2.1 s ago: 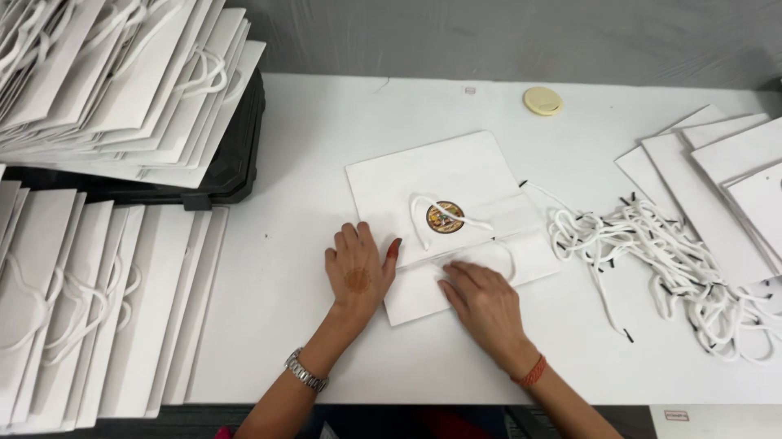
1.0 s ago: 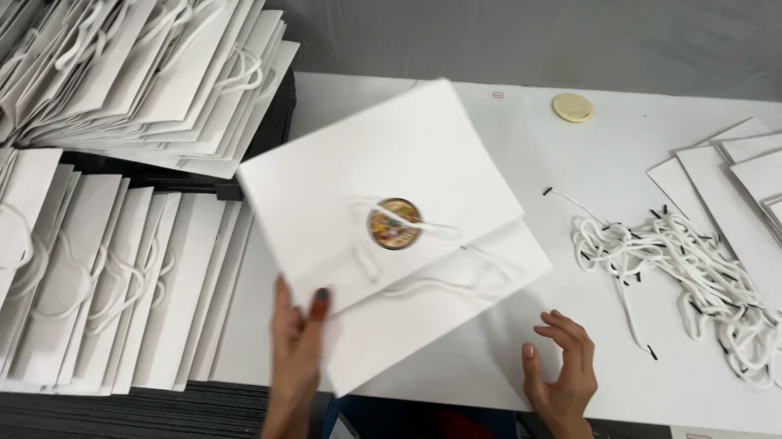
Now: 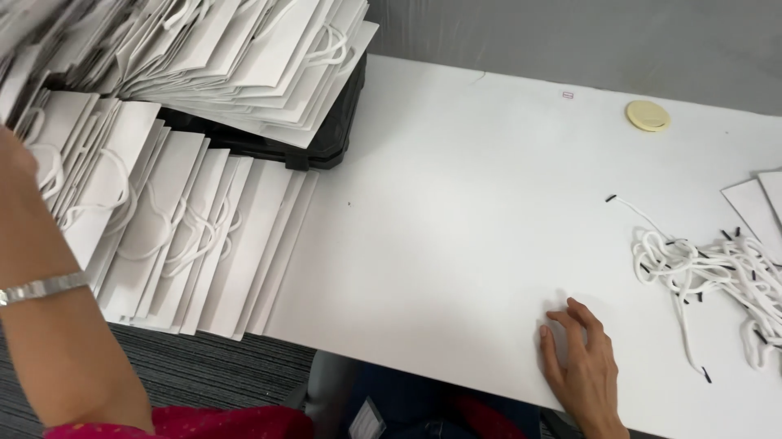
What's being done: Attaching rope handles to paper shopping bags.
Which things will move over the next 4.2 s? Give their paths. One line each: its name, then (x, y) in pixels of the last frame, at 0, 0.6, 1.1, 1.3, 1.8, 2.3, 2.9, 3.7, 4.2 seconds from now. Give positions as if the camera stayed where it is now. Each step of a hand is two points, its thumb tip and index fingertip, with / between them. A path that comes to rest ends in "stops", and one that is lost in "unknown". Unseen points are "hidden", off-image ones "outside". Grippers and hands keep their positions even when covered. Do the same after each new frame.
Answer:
white paper bag with round logo: outside outside outside outside outside hidden (525, 271) (496, 293) (526, 278)
white rope handle with black tips: hidden hidden hidden hidden hidden hidden hidden outside (651, 255)
left hand: (17, 46)/outside (497, 329)/(482, 287) (502, 339)/(491, 296) (504, 338)/(492, 296) (511, 341)/(499, 298) (501, 333)/(489, 296) (499, 338)/(469, 294) (476, 289)/(460, 251) (531, 269)/(522, 221)
right hand: (544, 332)/(553, 318) (545, 330)/(554, 313) (715, 302)/(716, 294) outside outside outside (587, 349)/(596, 324) outside (581, 238)/(585, 224)

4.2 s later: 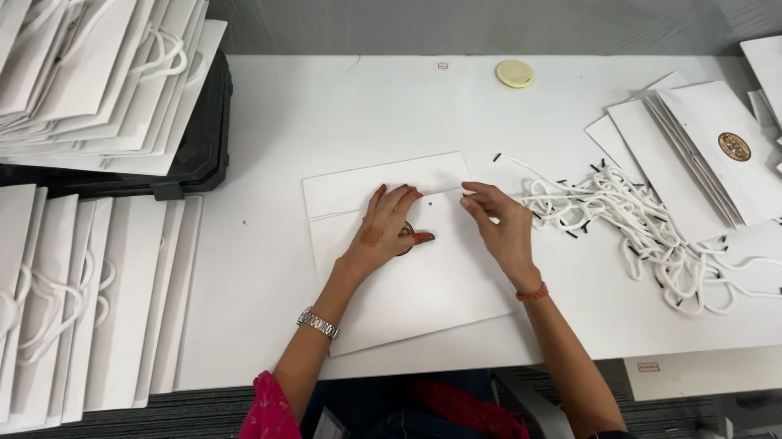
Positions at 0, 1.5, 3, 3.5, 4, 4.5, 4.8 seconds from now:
white rope handle with black tips: (525, 199) (518, 194) (520, 193) (590, 195) (744, 309) (528, 291) (527, 280)
left hand: (433, 237)/(415, 193) (429, 218)/(426, 200) (433, 225)/(427, 207) (432, 225)/(428, 209) (433, 225)/(429, 210) (428, 217)/(428, 206) (429, 216)/(427, 206)
right hand: (466, 197)/(467, 183) (450, 200)/(446, 190) (464, 192)/(472, 190) (621, 190)/(609, 185) (781, 231)/(778, 219) (450, 218)/(448, 202) (448, 223)/(450, 212)

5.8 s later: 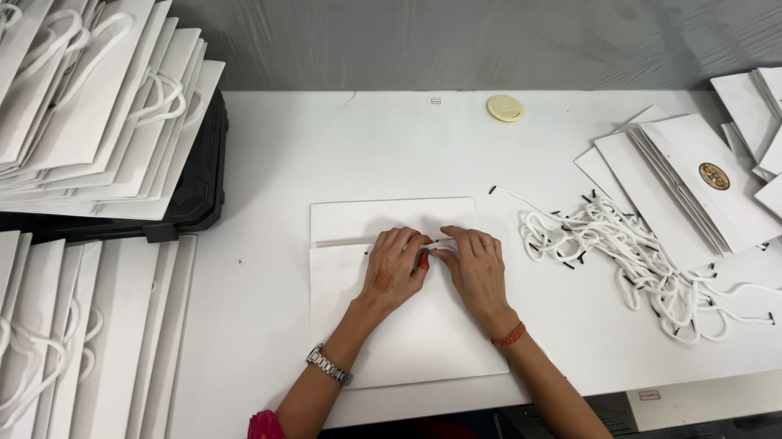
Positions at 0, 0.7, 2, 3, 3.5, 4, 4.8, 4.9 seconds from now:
white paper bag with round logo: (402, 289) (405, 291) (408, 297) (406, 295) (404, 319) (430, 287) stops
white rope handle with black tips: (489, 305) hidden (497, 314) (552, 319) (600, 289) (463, 260) (479, 263) (479, 263)
left hand: (424, 254)/(426, 241) (423, 254)/(427, 242) (436, 257)/(435, 250) (424, 254)/(398, 249) (370, 278)/(362, 274) (379, 259)/(375, 259) stops
right hand: (437, 249)/(446, 234) (440, 251)/(438, 239) (448, 245)/(438, 236) (646, 363)/(633, 368) (773, 313)/(769, 293) (431, 269)/(432, 262) (396, 265)/(401, 261) (395, 265)/(399, 260)

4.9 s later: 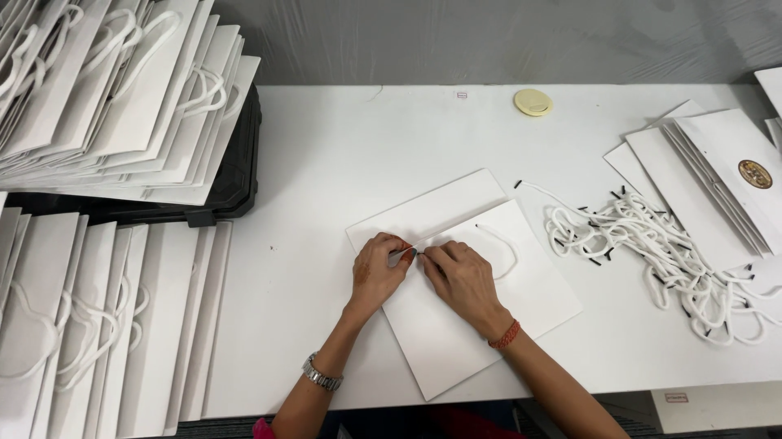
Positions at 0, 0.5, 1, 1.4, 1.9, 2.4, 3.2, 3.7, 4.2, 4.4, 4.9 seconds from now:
white paper bag with round logo: (459, 280) (462, 281) (464, 287) (469, 292) (469, 297) (478, 296) (381, 267) (381, 277) (368, 277) (377, 284) (387, 293)
white rope handle with black tips: (511, 260) (512, 261) (516, 272) (489, 296) (489, 295) (485, 290) (375, 273) (354, 258) (366, 264) (379, 272) (390, 288)
left hand: (411, 254)/(407, 252) (408, 252)/(406, 255) (413, 260)/(411, 253) (428, 267)/(417, 250) (431, 266)/(418, 250) (423, 275)/(427, 257) (383, 240)/(376, 231) (361, 232)/(355, 223) (415, 257)/(381, 222) (426, 274)/(395, 228) (411, 322)/(433, 263)
right hand: (425, 259)/(429, 254) (423, 263)/(429, 258) (426, 254)/(429, 241) (424, 251)/(430, 256) (427, 248)/(427, 254) (514, 264)/(526, 236) (409, 330)/(411, 317) (399, 364)/(395, 338) (394, 362)/(391, 331) (475, 322)/(496, 292) (535, 201)/(537, 180)

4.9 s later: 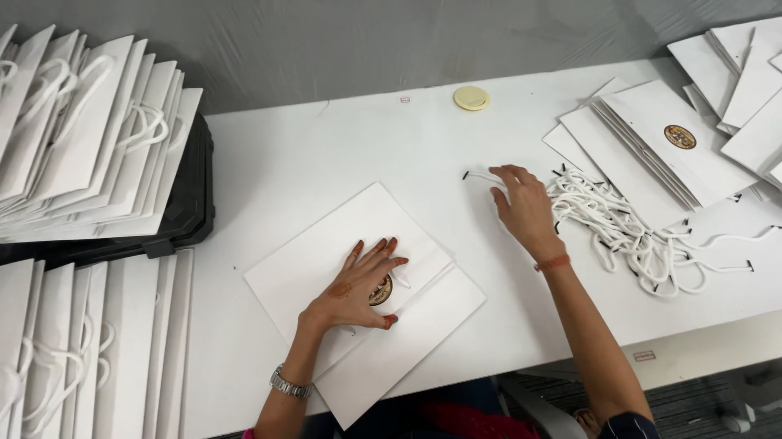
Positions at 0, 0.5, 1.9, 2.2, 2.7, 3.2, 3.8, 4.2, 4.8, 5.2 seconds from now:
white paper bag with round logo: (364, 299) (366, 291) (371, 284) (373, 284) (373, 283) (376, 283) (377, 285) (370, 286) (403, 269) (404, 258)
white rope handle with black tips: (367, 293) (373, 279) (355, 282) (357, 283) (356, 283) (354, 290) (358, 285) (366, 271) (381, 252) (384, 244)
white rope handle with black tips: (495, 182) (503, 198) (478, 229) (478, 228) (476, 227) (482, 228) (487, 228) (488, 272) (564, 287) (611, 294)
left hand: (391, 323)/(405, 263) (396, 294)/(395, 247) (399, 285)/(403, 260) (399, 289)/(405, 264) (404, 292)/(408, 265) (405, 289)/(412, 266) (407, 289)/(412, 263) (407, 297)/(402, 272) (363, 300)/(378, 287) (364, 292)/(374, 275)
right hand: (495, 190)/(493, 170) (488, 188)/(490, 181) (418, 263)/(421, 257) (420, 264)/(418, 259) (424, 260)/(422, 248) (424, 258)/(426, 255) (426, 273)/(443, 239) (481, 284)/(480, 287) (633, 292)/(629, 286) (742, 324)/(734, 323)

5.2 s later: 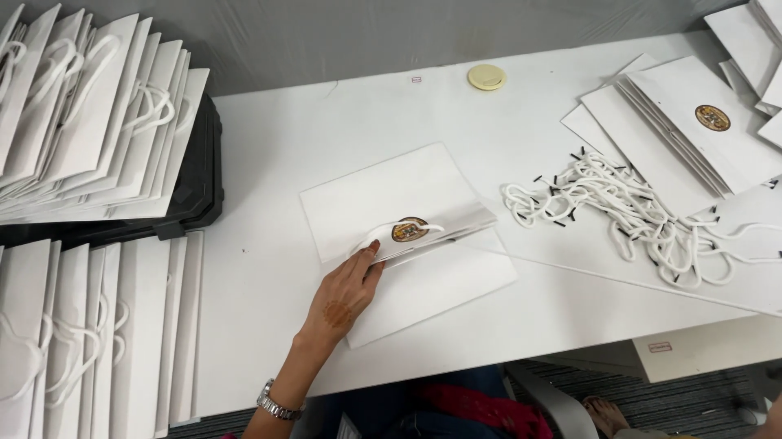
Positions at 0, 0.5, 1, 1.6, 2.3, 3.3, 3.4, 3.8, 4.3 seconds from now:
white paper bag with round logo: (407, 241) (423, 245) (419, 247) (419, 248) (423, 256) stops
white rope handle with black tips: (387, 227) (413, 232) (408, 229) stops
white rope handle with black tips: (623, 282) (556, 268) (471, 260) (468, 276) (468, 269) (478, 275) (477, 276) (474, 281) (467, 286)
left hand: (366, 275)/(376, 258) (387, 276)/(394, 259) (389, 286)/(406, 265) (398, 280)/(407, 267) (404, 290)/(402, 281) (404, 302)/(402, 295) (400, 307)/(402, 297) (392, 309)/(405, 293) (403, 303)/(403, 300)
right hand: (762, 316)/(754, 315) (640, 287)/(636, 270) (465, 289)/(456, 289) (480, 300)/(473, 284) (418, 292)/(420, 281) (420, 294)/(430, 279) (419, 295)/(426, 278) (418, 291)/(413, 286) (414, 305)/(418, 283)

